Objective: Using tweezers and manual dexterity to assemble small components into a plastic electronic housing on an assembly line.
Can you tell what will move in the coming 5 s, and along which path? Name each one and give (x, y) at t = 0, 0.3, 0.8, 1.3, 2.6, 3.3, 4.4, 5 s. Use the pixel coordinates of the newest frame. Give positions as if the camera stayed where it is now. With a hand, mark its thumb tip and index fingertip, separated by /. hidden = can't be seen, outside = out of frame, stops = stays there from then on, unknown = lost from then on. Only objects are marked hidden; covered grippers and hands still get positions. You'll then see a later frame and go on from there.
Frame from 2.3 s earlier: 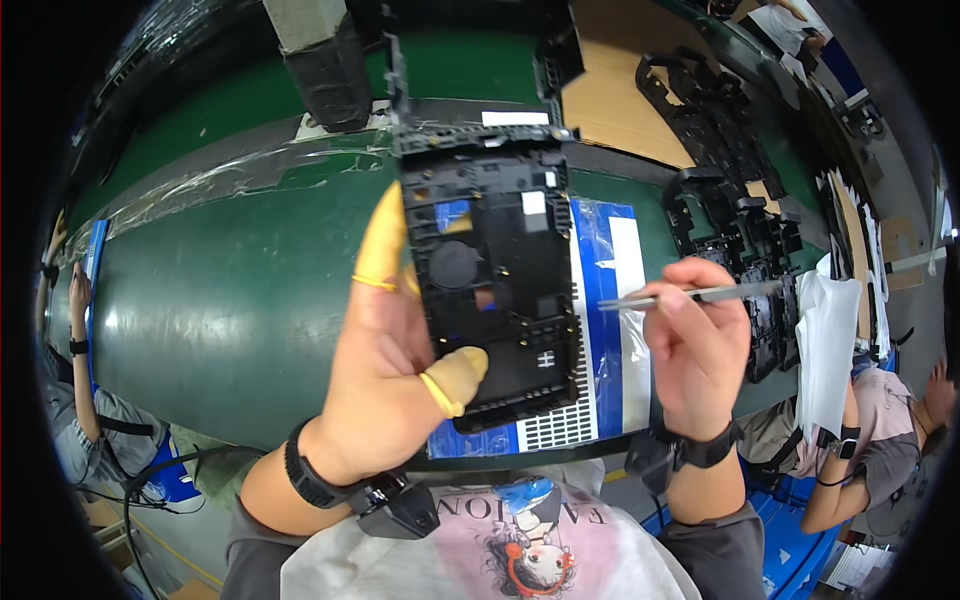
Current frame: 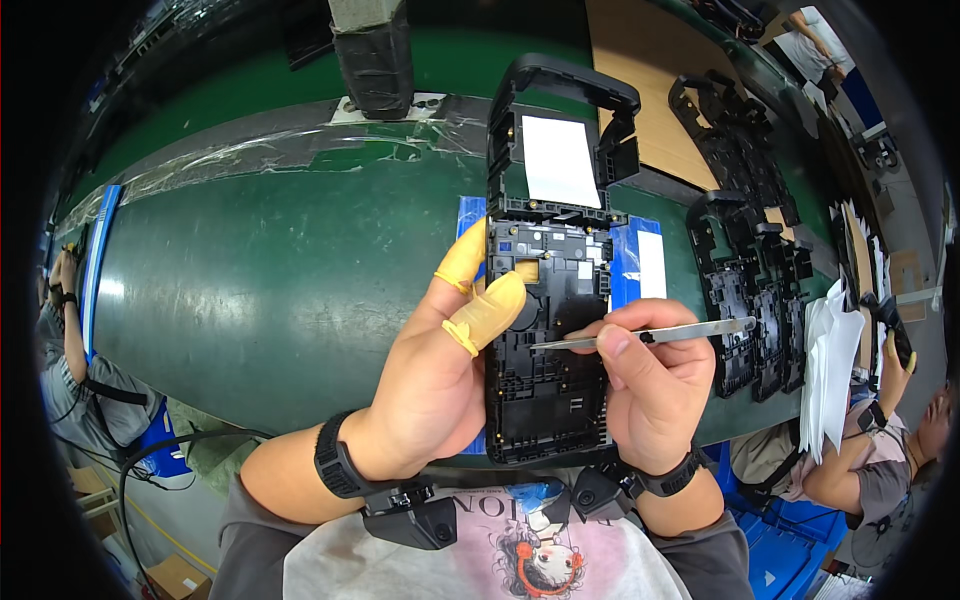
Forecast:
metal tweezers: (645, 336) (644, 334) (644, 333) (648, 337) (650, 333) (680, 332) (802, 427) (752, 365)
black plastic housing: hidden (550, 295) (550, 294) (551, 294) (553, 294) (544, 293) (483, 17) (483, 17)
black plastic housing: (726, 297) (726, 297) (726, 297) (726, 297) (726, 297) (726, 297) (730, 314) (694, 310)
right hand: (608, 339)/(615, 317) (618, 331)/(621, 312) (615, 329)/(622, 307) (621, 333)/(626, 315) (620, 332)/(625, 309) (676, 330)/(673, 308) (806, 425)/(806, 407) (728, 355)/(726, 347)

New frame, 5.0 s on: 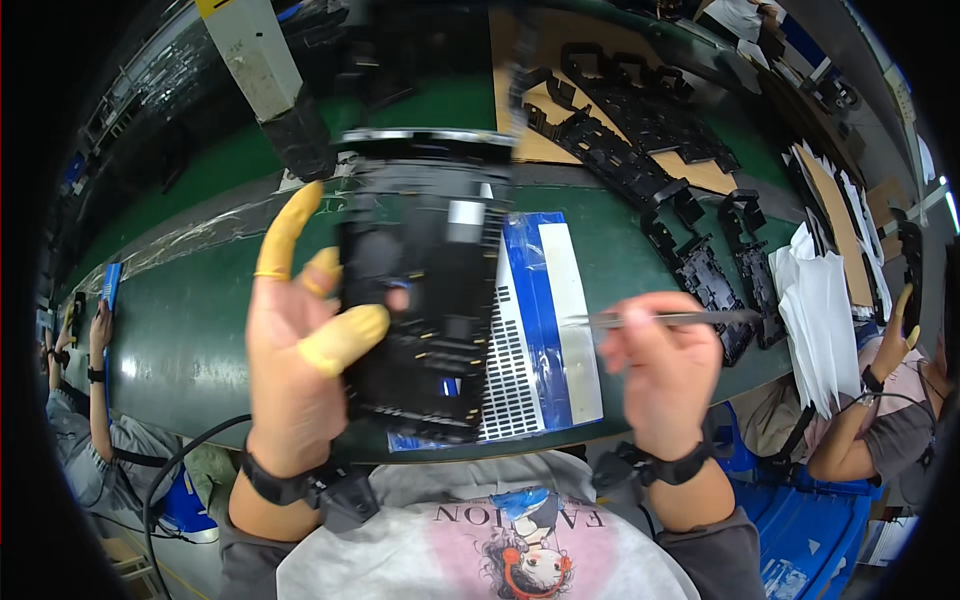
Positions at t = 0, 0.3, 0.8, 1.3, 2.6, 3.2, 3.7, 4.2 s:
metal tweezers: (667, 319) (590, 284) (593, 289) (540, 360) (578, 307) (582, 295) (544, 365) (538, 354)
black plastic housing: (425, 255) (317, 277) (373, 259) (425, 298) (338, 299) (321, 297) (424, 318) hidden
left hand: (387, 314)/(336, 190) (279, 329)/(295, 245) (327, 266)/(348, 233) (353, 282)/(415, 252) (354, 393)/(305, 274) (284, 315)/(306, 268) (380, 325)/(407, 274) unknown
right hand: (633, 315)/(634, 308) (554, 292)/(556, 283) (559, 295)/(559, 286) (505, 376)/(506, 347) (553, 309)/(559, 282) (549, 298)/(551, 286) (517, 378)/(527, 337) (503, 363)/(509, 333)

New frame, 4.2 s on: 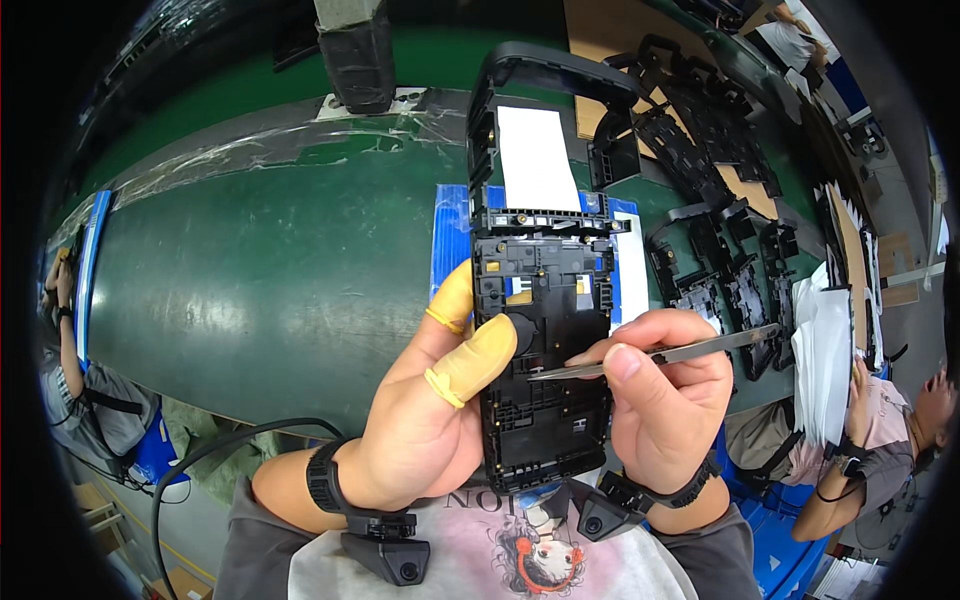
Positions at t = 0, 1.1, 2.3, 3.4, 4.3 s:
metal tweezers: (657, 357) (660, 358) (778, 392) (813, 387) (761, 351)
black plastic housing: hidden (547, 313) hidden (221, 58) (289, 38)
right hand: (617, 361)/(627, 330) (615, 356)/(625, 331) (781, 387)/(782, 371) (816, 380)/(811, 362) (744, 342)/(741, 328)

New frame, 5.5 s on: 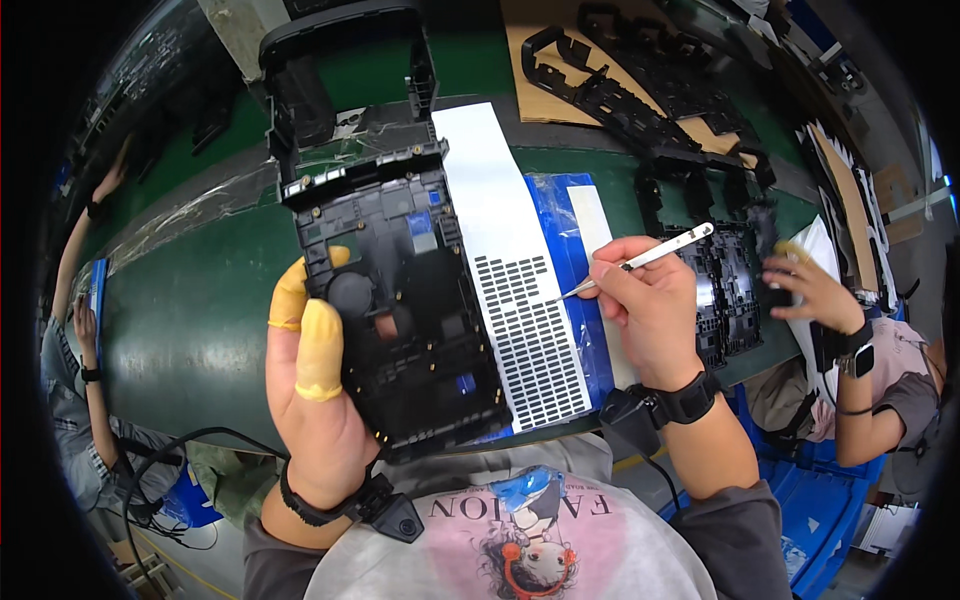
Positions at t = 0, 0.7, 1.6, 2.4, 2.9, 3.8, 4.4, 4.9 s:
metal tweezers: (638, 261) (585, 361) (620, 281) (615, 279) (614, 340) (594, 355) (618, 342) (797, 377)
black plastic housing: (390, 277) (453, 290) (314, 305) (343, 292) (429, 308) hidden (476, 314) (450, 133)
left hand: (316, 301)/(334, 250) (387, 313)/(404, 258) (314, 419)/(245, 275) (265, 312)/(293, 254) (367, 320)/(398, 253) unknown
right hand: (598, 268)/(597, 259) (539, 372)/(539, 343) (586, 286)/(586, 265) (568, 288)/(566, 277) (587, 335)/(588, 311) (556, 363)/(556, 334) (599, 340)/(602, 312) (800, 369)/(797, 355)

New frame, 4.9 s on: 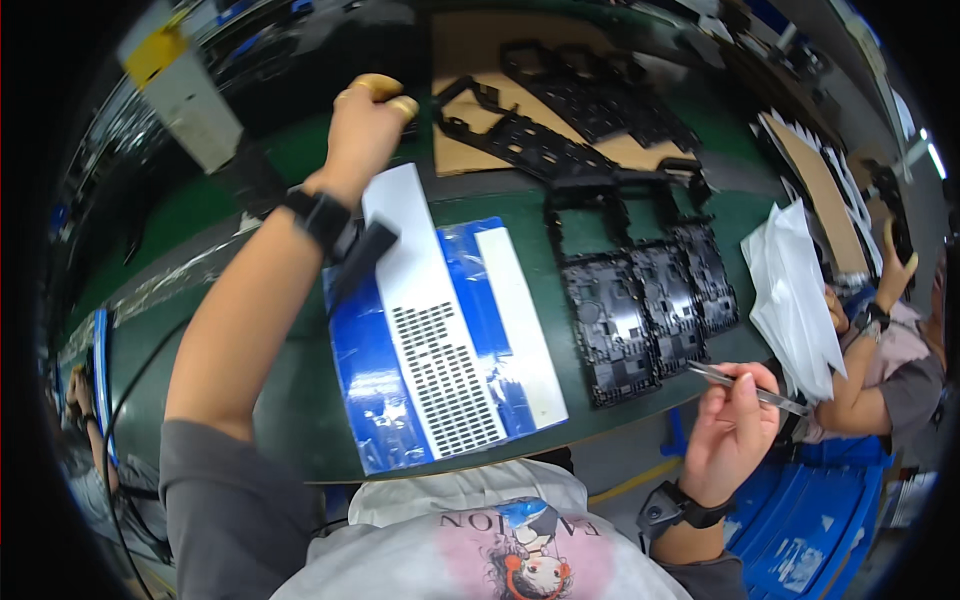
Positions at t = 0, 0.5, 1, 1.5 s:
metal tweezers: (747, 388) (734, 384) (544, 292) (544, 299)
black plastic housing: (354, 200) (358, 111) stops
black plastic housing: (606, 307) (550, 286) (268, 358) (292, 327)
left hand: (402, 108)/(384, 100) (524, 246)/(517, 253) (204, 350)/(236, 322) (226, 346)/(250, 299)
right hand: (748, 379)/(745, 364) (731, 383)/(730, 356) (506, 311)/(507, 297) (511, 314)/(510, 302)

